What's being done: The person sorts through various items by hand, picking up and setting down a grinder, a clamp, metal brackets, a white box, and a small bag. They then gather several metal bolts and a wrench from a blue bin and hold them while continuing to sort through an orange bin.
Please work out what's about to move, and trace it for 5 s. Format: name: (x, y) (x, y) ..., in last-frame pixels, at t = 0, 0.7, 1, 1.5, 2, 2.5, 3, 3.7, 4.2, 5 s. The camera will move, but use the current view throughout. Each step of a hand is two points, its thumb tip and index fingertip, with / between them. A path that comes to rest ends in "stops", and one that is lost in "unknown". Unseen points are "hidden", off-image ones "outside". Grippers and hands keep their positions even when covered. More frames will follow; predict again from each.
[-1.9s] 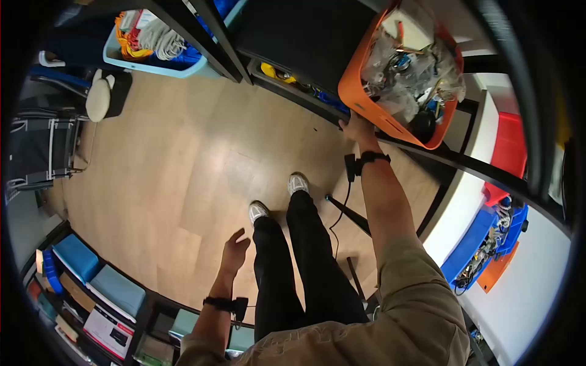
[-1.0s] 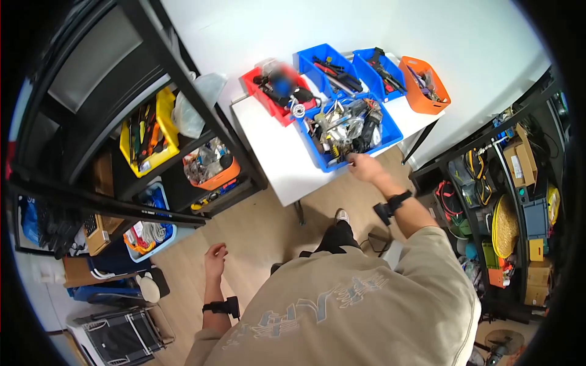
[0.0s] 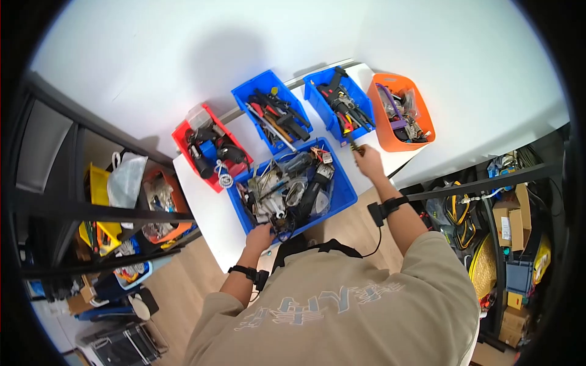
black corded angle grinder: (309, 194) (309, 194) (309, 194) (309, 194) (310, 189) (311, 188) (316, 187) (304, 181) (318, 181) (187, 152)
small yellow and black screwdriver: (355, 148) (354, 104) stops
small bag of white parts: (263, 219) (262, 211) (335, 146) (406, 114) stops
left hand: (273, 236)/(270, 229) (260, 213)/(256, 209) (334, 153)/(328, 145) (342, 184)/(336, 170) (316, 211)/(304, 194) (314, 198)/(302, 197) (309, 207)/(302, 192) (263, 169)/(256, 173) (299, 166)/(313, 172) (202, 158)/(182, 158)
right hand: (354, 152)/(358, 154) (358, 110)/(359, 102) (377, 122)/(362, 118) (410, 118)/(412, 111) (402, 115)/(400, 109) (399, 110)/(396, 106) (336, 178)/(322, 170) (331, 187)/(312, 171) (331, 162)/(312, 152) (282, 153)/(268, 140)

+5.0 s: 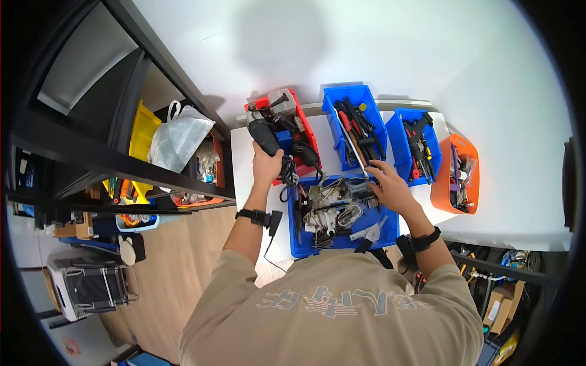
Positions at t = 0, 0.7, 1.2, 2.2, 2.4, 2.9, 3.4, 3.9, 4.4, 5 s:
round black disc: hidden hidden hidden (345, 217) (367, 215) (441, 191) (471, 189) (468, 192) (471, 190) hidden
copper spring clamp: hidden hidden hidden (342, 195) (358, 193) (425, 169) (460, 172) (456, 182) hidden hidden
small silver wrench: hidden hidden hidden hidden hidden (430, 172) (454, 172) (449, 168) (445, 168) (460, 178)
flat metal bracket plates: hidden hidden hidden hidden hidden (437, 168) (457, 177) (451, 173) (447, 173) (461, 182)
left hand: (281, 151)/(255, 139) (270, 134)/(245, 128) (274, 168)/(254, 157) (319, 198)/(328, 197) (357, 187)/(374, 183) (425, 166)/(435, 158) (452, 163)/(454, 159) (446, 159)/(448, 157) (442, 159)/(445, 158) (460, 172)/(459, 169)
right hand: (373, 186)/(368, 169) (372, 210)/(371, 197) (303, 209)/(313, 190) (348, 209)/(340, 199) (372, 213)/(366, 191) (449, 190)/(449, 177) (480, 178)/(476, 174) (470, 186)/(471, 182) (475, 183)/(475, 182) (468, 188)/(465, 180)

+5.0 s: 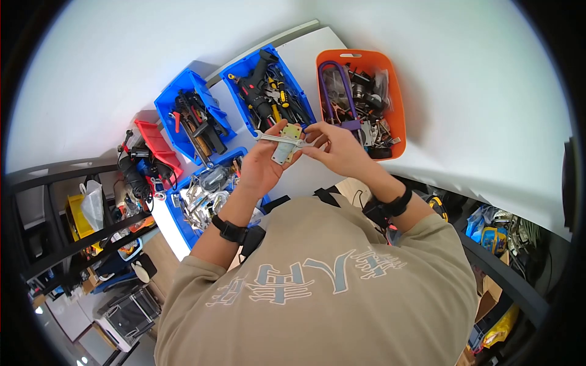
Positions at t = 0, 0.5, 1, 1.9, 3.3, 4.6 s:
small silver wrench: (282, 140) (304, 107) hidden hidden hidden hidden
flat metal bracket plates: (287, 145) (264, 152) (254, 156) (384, 117) hidden hidden
slim white box: hidden hidden hidden hidden (236, 187) (361, 146)
small clear bag with metal ring: hidden hidden (244, 218) (244, 218) (191, 243) (172, 232)
left hand: (268, 135)/(286, 121) (262, 156)/(259, 133) (240, 156)/(249, 136) (232, 204)/(230, 198) (210, 237)/(204, 226) (198, 211)/(194, 204)
right hand: (308, 149)/(309, 133) (314, 121)/(319, 123) (289, 135)/(289, 126) (382, 117)/(392, 103) (237, 186)/(237, 184) (360, 167)/(372, 163)

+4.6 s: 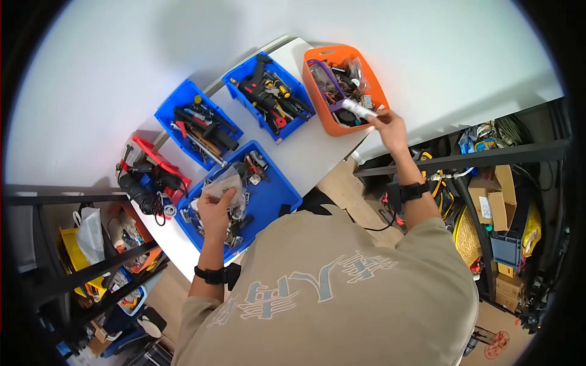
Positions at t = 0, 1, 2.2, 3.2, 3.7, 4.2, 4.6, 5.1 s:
slim white box: (359, 110) (363, 91) stops
small clear bag with metal ring: (224, 187) (375, 89) hidden hidden hidden hidden hidden hidden
clear bag of dark gray parts: (231, 177) (231, 177) (231, 177) (254, 150) (341, 64) (342, 70) stops
rusty metal drill chuck: hidden hidden (261, 166) (261, 166) (261, 166) (261, 166) (261, 172) (260, 180)
left hand: (232, 189)/(225, 184) (335, 128)/(341, 120) (227, 185)/(225, 183) (251, 172)/(220, 158) (266, 198)/(259, 185) (265, 175)/(242, 173) (266, 168)/(241, 156) (263, 168)/(246, 160)
right hand: (368, 116)/(374, 114) (366, 97)/(363, 87) (367, 84)/(366, 82) (276, 139)/(252, 127) (351, 56)/(348, 59) (354, 67)/(356, 65) (369, 78)/(369, 72) (369, 86)/(367, 82)

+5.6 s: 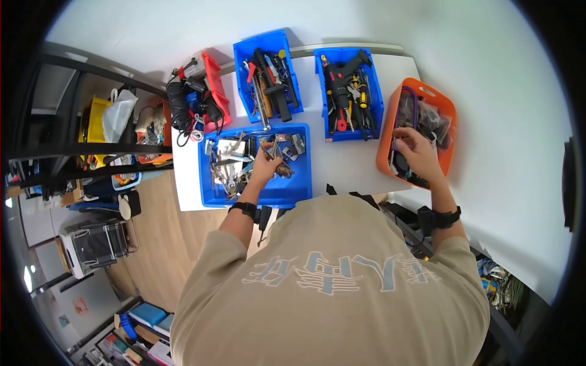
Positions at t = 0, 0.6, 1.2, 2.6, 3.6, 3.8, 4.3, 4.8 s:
rusty metal drill chuck: (284, 170) (257, 177) (223, 184) hidden hidden hidden hidden hidden
copper clip with red handles: (272, 151) (248, 153) (230, 155) (224, 153) (289, 154) (321, 155) (400, 145) hidden
sliding T-handle socket wrench: hidden hidden hidden (219, 165) (272, 161) (303, 164) (365, 155) (392, 155)
silver hex key: hidden hidden hidden (217, 169) (265, 165) (297, 167) (360, 158) (388, 156)
left hand: (279, 159)/(274, 145) (252, 162)/(252, 147) (223, 149)/(235, 145) (211, 146)/(222, 136) (270, 138)/(290, 132) (303, 138)/(324, 134) (367, 131)/(386, 131) (395, 131)/(412, 132)
right hand: (399, 142)/(397, 131) (258, 183)/(252, 168) (230, 195)/(218, 184) (227, 163)/(233, 146) (425, 171)/(435, 154) (376, 172)/(379, 149) (400, 158)/(402, 155) (431, 165)/(435, 156)

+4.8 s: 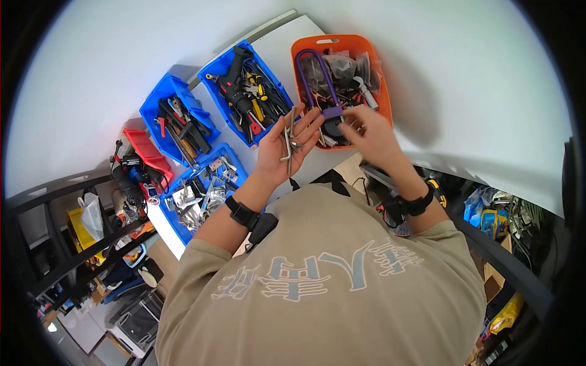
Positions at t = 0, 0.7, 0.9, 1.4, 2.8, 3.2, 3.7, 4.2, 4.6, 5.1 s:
sliding T-handle socket wrench: (291, 143) (267, 141) (255, 149) (231, 160) (172, 196) (168, 203) (160, 200) (193, 142) hidden hidden
silver hex key: (287, 146) (265, 146) (252, 149) (224, 154) (157, 186) (187, 130) hidden hidden hidden hidden
thin dark hex key: hidden (275, 136) (261, 132) (260, 87) hidden hidden hidden hidden hidden hidden
left hand: (281, 117)/(302, 106) (251, 121)/(267, 105) (238, 130)/(254, 113) (212, 146)/(224, 129) (154, 189)/(160, 171) (153, 198)/(157, 182) (148, 191)/(152, 175) (157, 199)/(160, 185) (148, 206)/(151, 192) (196, 198)/(195, 194)
right hand: (341, 129)/(344, 115) (280, 139)/(278, 133) (270, 127)/(269, 127) (266, 83)/(265, 85) (161, 195)/(170, 189) (188, 134)/(195, 127) (165, 200)/(163, 195) (193, 144)/(201, 140) (187, 152)/(196, 144) (202, 162)/(193, 179)

